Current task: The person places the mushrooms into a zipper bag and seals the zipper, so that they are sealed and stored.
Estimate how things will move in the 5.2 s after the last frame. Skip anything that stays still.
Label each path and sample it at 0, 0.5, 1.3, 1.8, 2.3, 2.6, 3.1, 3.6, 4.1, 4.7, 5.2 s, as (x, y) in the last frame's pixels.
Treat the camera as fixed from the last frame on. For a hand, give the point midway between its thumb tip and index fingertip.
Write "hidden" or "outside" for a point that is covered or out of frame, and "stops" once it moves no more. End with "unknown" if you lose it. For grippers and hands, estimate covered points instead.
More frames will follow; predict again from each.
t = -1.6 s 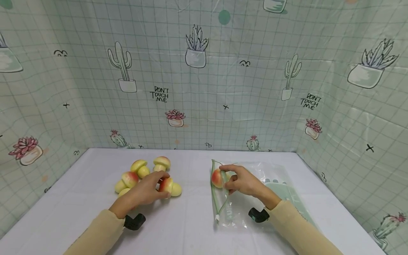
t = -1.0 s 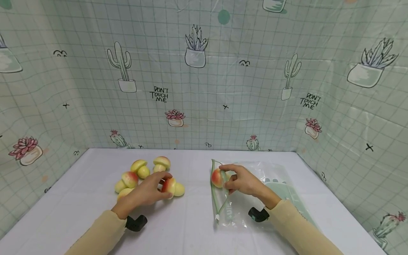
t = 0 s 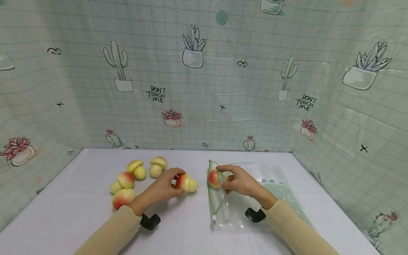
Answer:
yellow toy mushroom with red cap: (186, 183) (192, 180) (198, 177) (206, 176) (208, 176) (210, 175) (212, 175) (213, 176) (213, 178) (216, 178) (217, 177)
yellow toy mushroom with red cap: (216, 178) (216, 178) (216, 178) (216, 178) (224, 178) (226, 178) (228, 178) hidden hidden hidden hidden
left hand: (188, 182) (193, 178) (199, 175) (205, 175) (209, 174) (211, 174) stops

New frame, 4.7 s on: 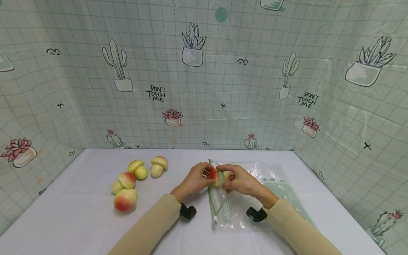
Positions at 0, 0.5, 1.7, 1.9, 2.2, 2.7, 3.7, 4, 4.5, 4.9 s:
left hand: (216, 175) (215, 175) (202, 180) (196, 183) (188, 186) (171, 187) (142, 192) (136, 193) (137, 196) (142, 196)

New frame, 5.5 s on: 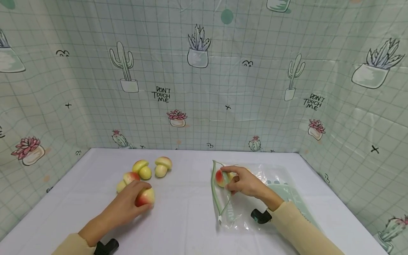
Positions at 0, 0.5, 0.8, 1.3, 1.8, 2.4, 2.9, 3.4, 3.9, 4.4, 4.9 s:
yellow toy mushroom with red cap: (145, 198) (145, 198) (150, 198) (158, 194) (162, 192) (164, 190) (164, 188) (165, 188) (174, 186) (188, 182) (199, 180)
left hand: (155, 195) (148, 197) (153, 195) (161, 192) (167, 190) (169, 188) (169, 187) (171, 187) (178, 184) (192, 181) (202, 178)

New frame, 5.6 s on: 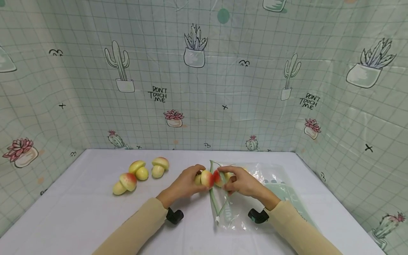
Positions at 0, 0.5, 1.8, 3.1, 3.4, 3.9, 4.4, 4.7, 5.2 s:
yellow toy mushroom with red cap: (221, 178) (228, 179) (231, 181) hidden hidden hidden hidden hidden hidden
yellow toy mushroom with red cap: (205, 179) (210, 179) (211, 180) (217, 179) (217, 179) (219, 179) stops
yellow toy mushroom with red cap: (243, 172) (245, 173) (247, 173) (253, 174) (253, 173) (255, 174) stops
left hand: (208, 177) (213, 177) (211, 178) (215, 178) stops

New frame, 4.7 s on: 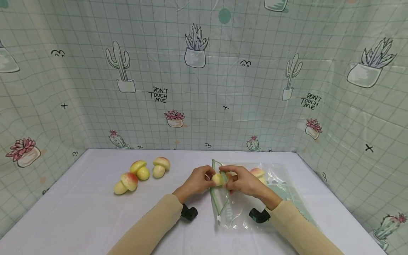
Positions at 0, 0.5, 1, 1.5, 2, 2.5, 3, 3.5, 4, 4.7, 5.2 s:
yellow toy mushroom with red cap: (126, 183) (126, 183) (126, 183) (126, 183) (126, 183) (128, 182) (130, 182) (128, 181) (127, 182) (135, 184) (136, 185)
left hand: (217, 178) (217, 178) (208, 179) (188, 178) (164, 172) (149, 172) (140, 174) (138, 177) (135, 180) (142, 180) (140, 182)

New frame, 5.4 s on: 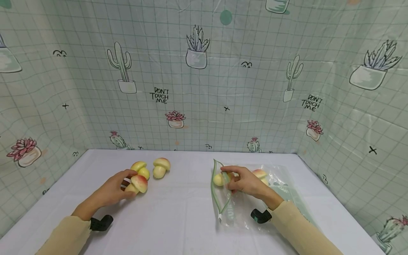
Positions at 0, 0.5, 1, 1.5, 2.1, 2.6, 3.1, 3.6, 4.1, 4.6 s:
yellow toy mushroom with red cap: (137, 186) (141, 186) (148, 187) (155, 189) (157, 191) (161, 194) (171, 193) (182, 193) (190, 194) (196, 192)
left hand: (140, 182) (144, 183) (150, 184) (158, 186) (159, 188) (164, 190) (174, 191) (184, 191) (193, 191) (198, 189)

